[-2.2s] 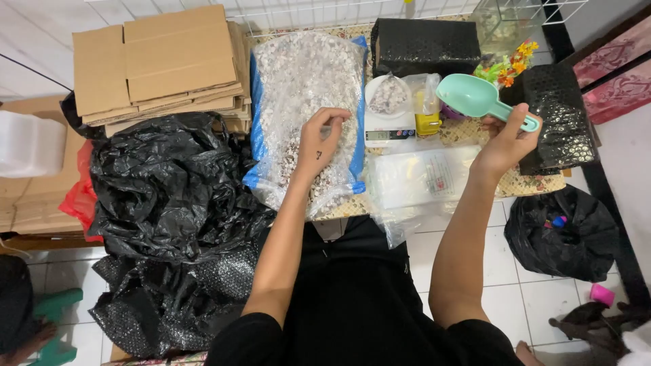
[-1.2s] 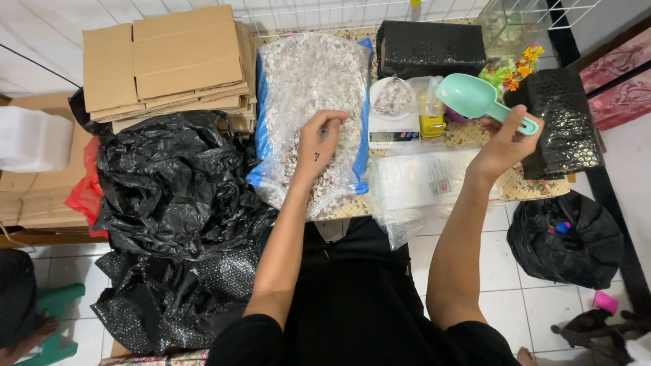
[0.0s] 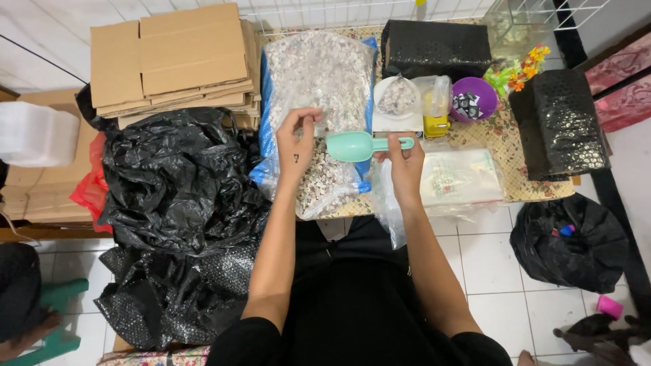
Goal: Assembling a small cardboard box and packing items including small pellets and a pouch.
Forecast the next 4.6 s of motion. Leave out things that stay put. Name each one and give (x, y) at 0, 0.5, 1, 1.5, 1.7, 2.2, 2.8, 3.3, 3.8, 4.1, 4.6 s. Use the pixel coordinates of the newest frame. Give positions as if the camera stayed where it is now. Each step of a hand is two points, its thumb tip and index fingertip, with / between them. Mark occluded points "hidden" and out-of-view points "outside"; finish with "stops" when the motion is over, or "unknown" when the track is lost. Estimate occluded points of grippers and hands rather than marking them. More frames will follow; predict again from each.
mint green plastic scoop: (363, 146) (339, 161) (411, 132) (472, 103) (478, 100) (398, 129) (326, 138) (337, 136) (359, 130) (342, 140) (352, 137)
left hand: (309, 115)/(321, 111) (294, 116)/(306, 113) (296, 119)/(307, 115) (339, 130)/(351, 123) (339, 128)/(354, 123) (349, 124)/(353, 107) (335, 133)/(335, 132) (338, 137)/(343, 131) (300, 119)/(307, 114) (298, 145)/(304, 136) (314, 148)/(314, 142)
right hand: (393, 134)/(390, 138) (365, 149)/(363, 152) (452, 127)/(447, 130) (498, 101)/(495, 105) (502, 111)/(500, 108) (419, 124)/(425, 120) (336, 142)/(340, 120) (333, 137)/(338, 120) (373, 119)/(374, 116) (351, 133)/(354, 129) (370, 128)/(372, 130)

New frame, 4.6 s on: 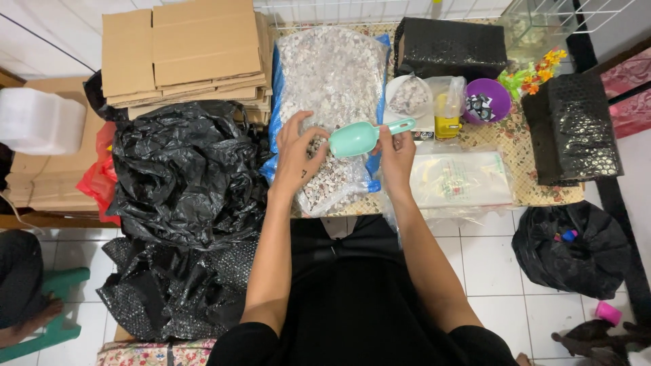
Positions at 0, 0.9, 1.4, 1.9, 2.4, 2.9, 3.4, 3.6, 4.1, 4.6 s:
mint green plastic scoop: (365, 136) (505, 98) (465, 111) (320, 100) (293, 32) (275, 13) outside stops
small clear pouch of pellets: (412, 97) (412, 97) (412, 97) (412, 97) (412, 97) (412, 97) (412, 97) (412, 97) (398, 88) (336, 77)
left hand: (327, 146)/(327, 139) (336, 120)/(346, 114) (350, 118)/(354, 102) (304, 98)/(307, 91) (290, 83)/(307, 87) (299, 81)/(312, 82) (307, 85)/(318, 86) (317, 89)/(325, 84) (385, 124)/(365, 83) (335, 81)/(350, 91)
right hand: (384, 128)/(385, 130) (526, 91)/(537, 92) (493, 101)/(509, 88) (338, 118)/(328, 104) (306, 42)/(306, 17) (286, 25)/(290, 3) (403, 107)/(397, 100) (473, 109)/(490, 98) (399, 65)/(403, 59) (331, 96)/(350, 77)

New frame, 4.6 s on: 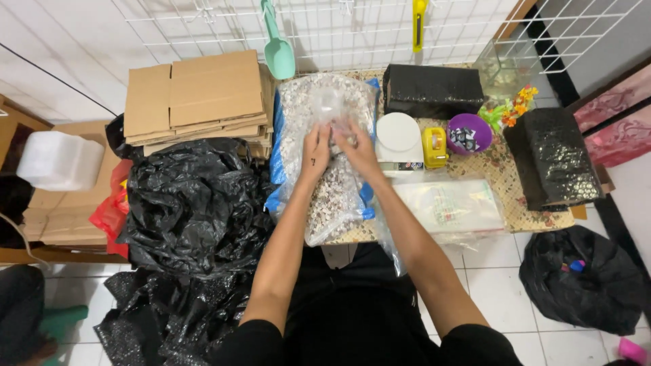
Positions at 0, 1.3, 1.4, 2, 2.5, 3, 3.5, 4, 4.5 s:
small clear pouch of pellets: (331, 117) (321, 142) (322, 132) (333, 130) (323, 130) (343, 138) (338, 144) (348, 146) (347, 145)
left hand: (328, 121)/(342, 129) (312, 121)/(331, 119) (316, 87)/(329, 88) (315, 122)/(316, 98) (292, 108)/(301, 110) (351, 141)/(345, 130) (337, 131)/(340, 133) (343, 153)/(338, 142) (333, 149)/(341, 154)
right hand: (325, 133)/(342, 117) (340, 137)/(336, 149) (344, 131)/(334, 138) (361, 128)/(346, 132) (351, 125)/(344, 136) (372, 135)/(362, 135) (345, 154)/(346, 150) (362, 135)/(359, 127) (357, 132)/(356, 115)

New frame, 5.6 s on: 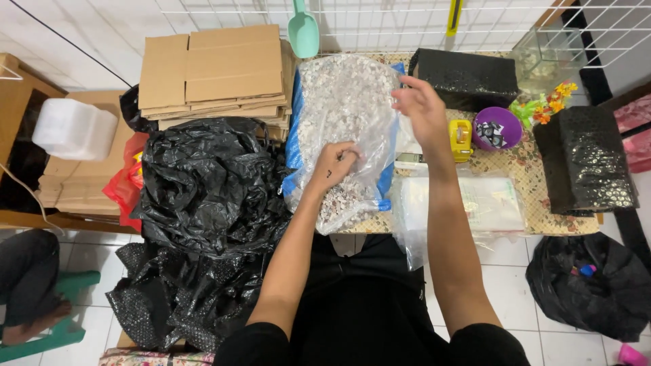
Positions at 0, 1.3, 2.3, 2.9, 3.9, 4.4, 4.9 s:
small clear pouch of pellets: (364, 136) (355, 121) (358, 120) (353, 118) (356, 120) (353, 137) (356, 135)
left hand: (355, 155)/(363, 158) (333, 125)/(344, 126) (343, 127)/(342, 119) (352, 135)/(345, 126) (352, 131)/(347, 113) (341, 134)/(351, 129) (356, 150)/(349, 121)
right hand: (401, 94)/(402, 77) (363, 140)/(372, 125) (354, 144)/(368, 112) (369, 124)/(365, 120) (362, 130)/(369, 124) (359, 132)/(364, 126) (371, 126)/(372, 128)

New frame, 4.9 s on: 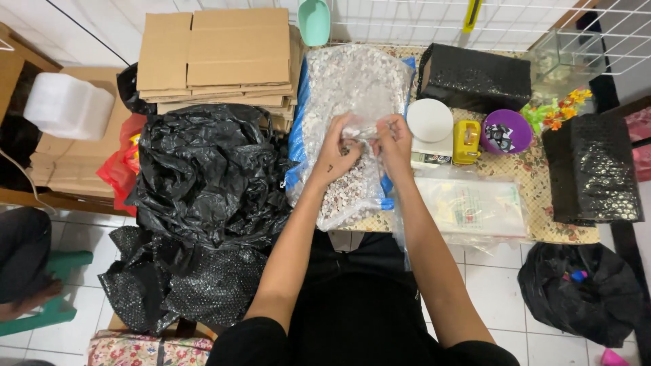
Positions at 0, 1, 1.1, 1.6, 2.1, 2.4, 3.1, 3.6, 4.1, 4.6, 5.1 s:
small clear pouch of pellets: (363, 130) (364, 127) (364, 128) (364, 130) (360, 129) (357, 127) (364, 123) (366, 127) (361, 128) (337, 137) (337, 137)
left hand: (363, 147)/(358, 116) (356, 123)/(356, 116) (357, 121)/(356, 115) (349, 122)/(352, 120) (346, 121)/(349, 123) (347, 127)/(344, 111) (350, 119)/(351, 115) (353, 120)/(354, 114) (363, 132)/(364, 105) (368, 137)/(357, 108) (303, 135)/(315, 121)
right hand: (379, 122)/(380, 124) (375, 122)/(382, 102) (375, 123)/(380, 106) (379, 122)/(389, 105) (380, 118)/(382, 118) (374, 124)/(382, 117) (380, 120)/(383, 110) (392, 118)/(389, 109) (361, 130)/(360, 109) (355, 130)/(364, 106) (330, 128)/(333, 100)

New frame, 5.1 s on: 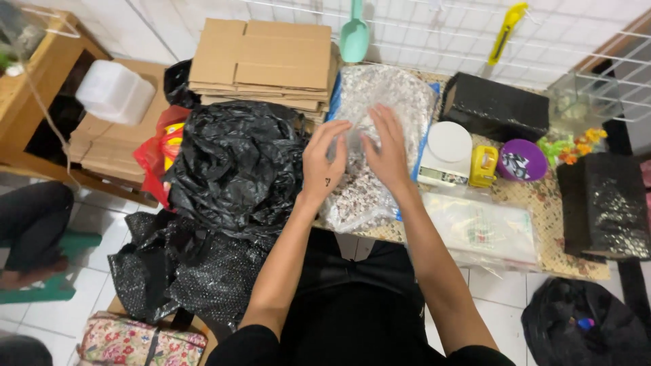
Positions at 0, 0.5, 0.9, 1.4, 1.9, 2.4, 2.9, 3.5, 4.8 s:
crumpled black plastic bag: (248, 165) (240, 167) (242, 155) (411, 132) (385, 150) (369, 145) (404, 140) (383, 141) (361, 112)
left hand: (340, 134)/(353, 122) (268, 141)/(266, 118) (270, 115)/(277, 117) (435, 156)/(444, 145) (384, 113)/(389, 96) (372, 122)/(382, 113) (370, 111)/(381, 113) (357, 118)/(364, 105) (333, 110)/(336, 96)
right hand: (361, 134)/(367, 109) (291, 140)/(284, 137) (353, 129)/(348, 126) (431, 127)/(433, 111) (417, 125)/(421, 121) (385, 134)/(391, 122) (402, 130)/(416, 116) (433, 122)/(425, 118) (390, 149)/(395, 133)

